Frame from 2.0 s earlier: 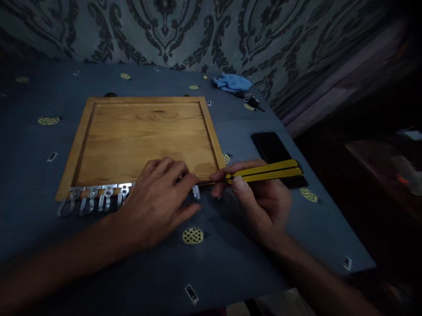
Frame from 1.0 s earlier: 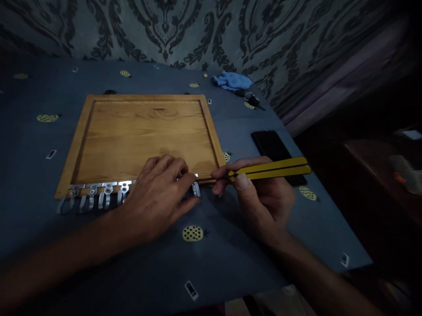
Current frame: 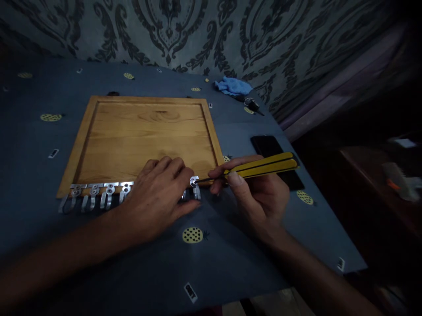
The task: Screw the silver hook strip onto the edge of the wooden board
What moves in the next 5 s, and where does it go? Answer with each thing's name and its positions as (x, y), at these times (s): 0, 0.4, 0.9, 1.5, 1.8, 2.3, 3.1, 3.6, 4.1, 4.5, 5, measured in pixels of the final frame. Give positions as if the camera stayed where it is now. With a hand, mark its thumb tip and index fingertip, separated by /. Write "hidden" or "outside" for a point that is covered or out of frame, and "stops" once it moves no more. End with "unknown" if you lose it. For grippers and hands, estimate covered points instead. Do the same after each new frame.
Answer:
yellow and black screwdriver: (248, 170) (238, 159) (231, 152) (230, 150) (229, 151) (230, 152) (229, 150) (228, 147) (241, 153) (236, 156) (228, 155)
right hand: (227, 171)/(223, 171) (212, 164)/(214, 166) (228, 154)/(214, 150) (219, 154)/(212, 152) (209, 156)/(212, 158) (212, 157)/(212, 150) (207, 157)/(211, 154) (205, 151)/(214, 152) (222, 153)/(227, 157) (216, 156)/(222, 161) (207, 165)/(208, 156)

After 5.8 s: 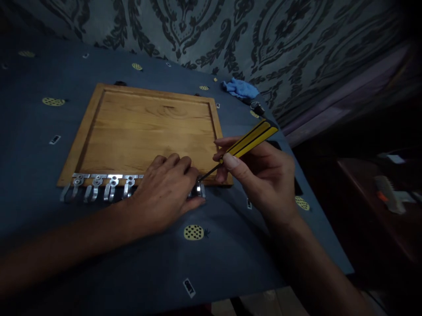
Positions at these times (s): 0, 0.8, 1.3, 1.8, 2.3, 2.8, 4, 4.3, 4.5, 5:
yellow and black screwdriver: (240, 148) (242, 155) (243, 154) (251, 147) (248, 148) (243, 144) (238, 145) (235, 144) stops
left hand: (201, 196)/(192, 180) (201, 198)/(194, 178) (199, 200)/(191, 180) (278, 150)/(288, 141) (263, 151)/(269, 145) (251, 144)/(263, 137) (252, 156)/(259, 144) (246, 149)/(263, 148) (246, 148)/(254, 144) (248, 146)/(262, 145)
right hand: (218, 155)/(218, 145) (213, 159)/(223, 161) (215, 158)/(224, 157) (216, 160)/(227, 170) (197, 206)/(199, 178) (196, 203)/(198, 181) stops

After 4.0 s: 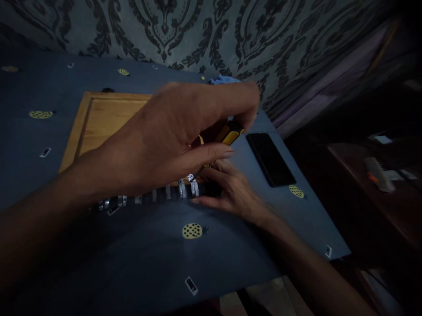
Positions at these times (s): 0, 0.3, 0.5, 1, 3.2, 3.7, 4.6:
yellow and black screwdriver: (220, 142) (218, 141) (217, 141) (217, 139) (223, 126) (221, 139) (222, 141)
left hand: (234, 151)/(239, 140) (228, 146)/(245, 143) (228, 145)/(236, 140) (230, 142)/(243, 140) (235, 136)/(235, 124) (224, 147)/(231, 145) (222, 149)/(235, 140)

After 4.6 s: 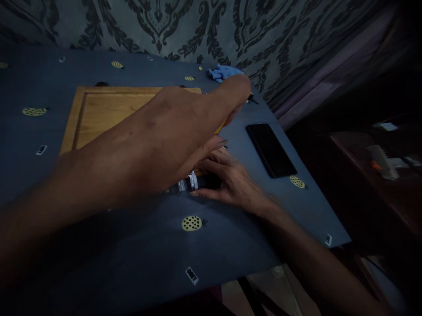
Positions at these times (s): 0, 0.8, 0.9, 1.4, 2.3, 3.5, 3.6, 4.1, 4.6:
yellow and black screwdriver: (218, 130) (237, 149) (238, 149) (228, 138) (215, 133) (223, 147) (223, 148) (215, 133) (218, 140)
left hand: (219, 139)/(232, 128) (247, 154)/(260, 137) (250, 154)/(263, 137) (231, 145)/(248, 132) (226, 146)/(236, 115) (227, 155)/(259, 140) (230, 156)/(259, 139) (221, 144)/(245, 114) (224, 151)/(236, 134)

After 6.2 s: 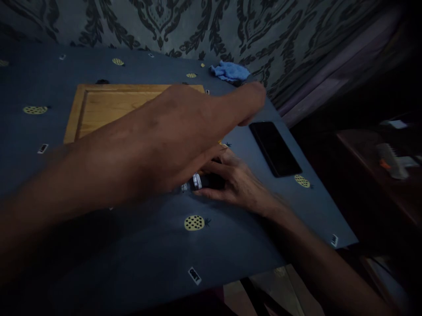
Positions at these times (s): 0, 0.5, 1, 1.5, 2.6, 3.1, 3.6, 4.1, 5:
yellow and black screwdriver: (220, 139) (220, 142) (220, 144) (218, 143) (213, 144) (224, 145) (223, 142) (224, 144) (227, 146)
right hand: (193, 193)/(191, 172) (193, 193)/(191, 172) (192, 194)/(191, 172) (193, 196)/(190, 171) (200, 163)/(193, 148) (208, 154)/(205, 156) (205, 147)/(211, 143) (200, 148)/(215, 146) (201, 152)/(219, 165)

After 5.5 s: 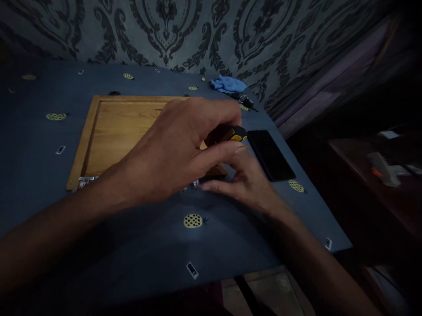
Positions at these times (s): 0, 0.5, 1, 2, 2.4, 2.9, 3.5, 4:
yellow and black screwdriver: (222, 143) (221, 141) (224, 142) (219, 145) (222, 147) (220, 146) (222, 127) (218, 136)
left hand: (243, 143)/(234, 149) (232, 147)/(234, 140) (223, 142)/(234, 142) (222, 150)/(242, 140) (233, 155)/(239, 142) (222, 147)/(238, 142) (234, 142)/(229, 125) (228, 146)/(225, 131)
right hand: (193, 184)/(197, 166) (191, 191)/(192, 173) (191, 190)/(195, 175) (192, 189)/(192, 171) (192, 189)/(193, 172) (192, 188)/(190, 169) (192, 189)/(192, 172) (192, 189)/(193, 172)

